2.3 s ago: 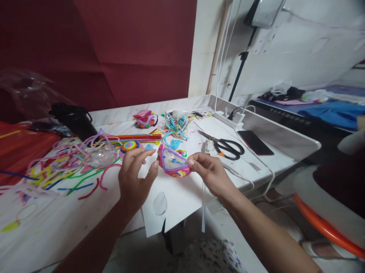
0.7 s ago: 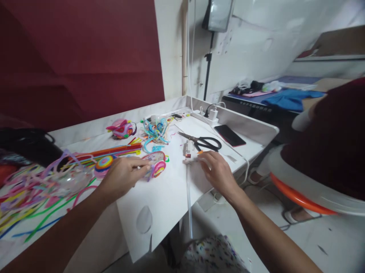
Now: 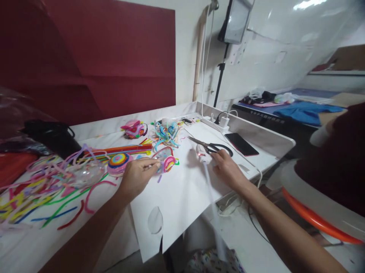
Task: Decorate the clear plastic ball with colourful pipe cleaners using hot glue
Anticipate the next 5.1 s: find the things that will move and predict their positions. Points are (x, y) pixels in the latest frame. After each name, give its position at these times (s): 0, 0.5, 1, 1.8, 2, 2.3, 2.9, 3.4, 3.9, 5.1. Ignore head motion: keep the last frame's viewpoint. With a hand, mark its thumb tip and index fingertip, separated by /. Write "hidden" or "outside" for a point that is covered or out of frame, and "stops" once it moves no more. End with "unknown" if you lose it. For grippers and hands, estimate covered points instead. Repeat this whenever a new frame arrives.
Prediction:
clear plastic ball decorated with pipe cleaners: (164, 161) (166, 166) stops
white hot glue gun: (202, 155) (213, 164) (202, 170) (198, 172) (198, 172) (197, 173) (198, 173) (201, 174) (203, 172) (206, 168)
left hand: (159, 163)/(162, 163) (160, 169)/(164, 171) (161, 173)/(166, 175) (162, 173)/(167, 175) (162, 174)/(168, 175) (163, 175)/(168, 176) (163, 174)/(169, 175) (163, 175)/(168, 176) (164, 174)/(168, 175) (165, 174)/(163, 162)
right hand: (217, 165)/(210, 156) (223, 187)/(216, 187) (213, 191)/(209, 192) (210, 190)/(202, 190) (210, 190)/(204, 192) (210, 189)/(208, 195) (209, 189)/(206, 193) (211, 192)/(208, 194) (214, 196)/(208, 193) (218, 191)/(214, 188)

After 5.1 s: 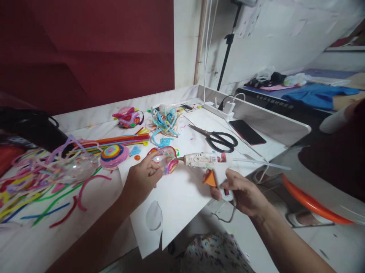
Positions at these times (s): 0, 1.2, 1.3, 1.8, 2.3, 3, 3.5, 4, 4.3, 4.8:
clear plastic ball decorated with pipe cleaners: (165, 160) (165, 160) (165, 160) (163, 159) (164, 159) (164, 160) (159, 160) (145, 157) (133, 156) (131, 160)
white hot glue gun: (212, 163) (212, 149) (212, 149) (213, 150) (216, 151) stops
left hand: (162, 168)/(160, 154) (161, 165)/(157, 151) (160, 165)/(158, 152) (158, 161)/(155, 151) (158, 162)/(154, 151) (160, 162)/(155, 149) (153, 158)/(146, 147) (136, 152)/(134, 144) (124, 152)/(121, 143) (117, 158)/(118, 150)
right hand: (223, 186)/(217, 182) (220, 156)/(225, 158) (221, 155)/(226, 156) (217, 158)/(219, 155) (209, 164)/(210, 162) (170, 162)/(163, 152) (179, 163)/(176, 152) (181, 146)/(176, 143) (177, 132)/(171, 133) (163, 134)/(158, 137)

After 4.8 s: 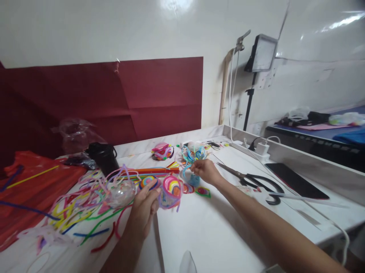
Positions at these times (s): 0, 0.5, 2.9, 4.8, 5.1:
clear plastic ball decorated with pipe cleaners: (169, 192) (171, 194) (181, 205) (173, 217) (179, 204)
pale pink pipe cleaner: hidden hidden hidden (48, 177) (97, 133)
left hand: (161, 188)/(158, 180) (163, 191)/(160, 182) (171, 199)/(169, 189) (172, 193)/(168, 195) (170, 198)/(166, 188)
right hand: (196, 169)/(192, 171) (194, 179)/(190, 180) (190, 160)/(190, 163) (65, 176)/(66, 179) (113, 137)/(111, 139)

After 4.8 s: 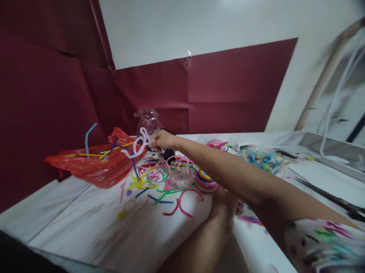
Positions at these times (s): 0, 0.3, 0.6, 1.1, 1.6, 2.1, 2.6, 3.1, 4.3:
clear plastic ball decorated with pipe cleaners: (249, 212) (258, 202) (263, 200) (270, 203) (271, 207) (271, 208) (271, 207) (272, 208) (280, 213)
pale pink pipe cleaner: (140, 143) (186, 113) (304, 116) (269, 164) (226, 148) (232, 155) (232, 155) (232, 155) (337, 146)
left hand: (249, 187)/(240, 188) (249, 191)/(235, 181) (256, 191)/(240, 179) (253, 191)/(247, 181) (259, 195)/(244, 182) (257, 195)/(244, 183) (257, 195)/(245, 184) (260, 195)/(245, 185) (267, 201)/(253, 191)
right hand: (151, 145)/(153, 148) (198, 119)/(200, 120) (311, 126)/(324, 127) (282, 161)/(278, 161) (236, 137)/(234, 138) (282, 178)/(282, 174) (273, 176)/(275, 172) (271, 175)/(272, 171) (353, 139)/(346, 141)

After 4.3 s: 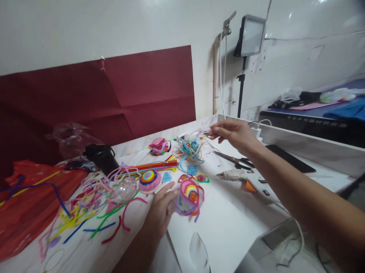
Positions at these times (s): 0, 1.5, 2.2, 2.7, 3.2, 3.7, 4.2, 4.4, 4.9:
clear plastic ball decorated with pipe cleaners: (189, 196) (192, 189) (187, 202) (184, 217) (186, 219) (187, 224) stops
pale pink pipe cleaner: (206, 135) (231, 158) (237, 164) (235, 171) (230, 185) (217, 207) (191, 197) (185, 194) (162, 203)
left hand: (179, 191)/(176, 185) (183, 188)/(178, 194) (186, 219)/(185, 216) (187, 237)/(172, 213) (178, 224)/(169, 206) (212, 211)/(215, 197) (168, 199)/(169, 201) (165, 198)/(165, 199) (160, 197)/(166, 200)
right hand: (209, 129)/(211, 130) (254, 158)/(248, 156) (260, 170)/(253, 166) (261, 177)/(254, 173) (261, 188)/(254, 184) (257, 199)/(249, 194) (230, 190)/(225, 185) (218, 187)/(212, 184) (175, 195)/(176, 204)

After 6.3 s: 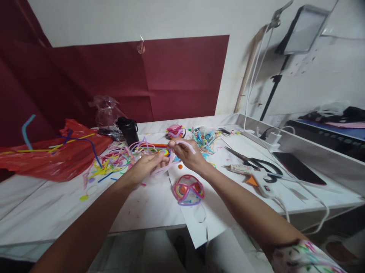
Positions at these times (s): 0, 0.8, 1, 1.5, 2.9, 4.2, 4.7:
clear plastic ball decorated with pipe cleaners: (189, 190) (189, 190) (189, 190) (189, 190) (189, 190) (190, 187) (192, 183)
pale pink pipe cleaner: (171, 155) (130, 148) (121, 151) (69, 148) (199, 213) (196, 230) (197, 231)
left hand: (166, 156)/(166, 169) (134, 153)/(135, 154) (123, 150)/(123, 153) (85, 148)/(89, 145) (179, 213)/(184, 215) (184, 197)/(192, 180) (188, 194)/(196, 173)
right hand: (170, 142)/(168, 151) (156, 169)/(165, 177) (157, 169)/(164, 175) (156, 168)/(155, 171) (220, 223)/(219, 229) (227, 230)/(224, 236) (221, 228)/(215, 233)

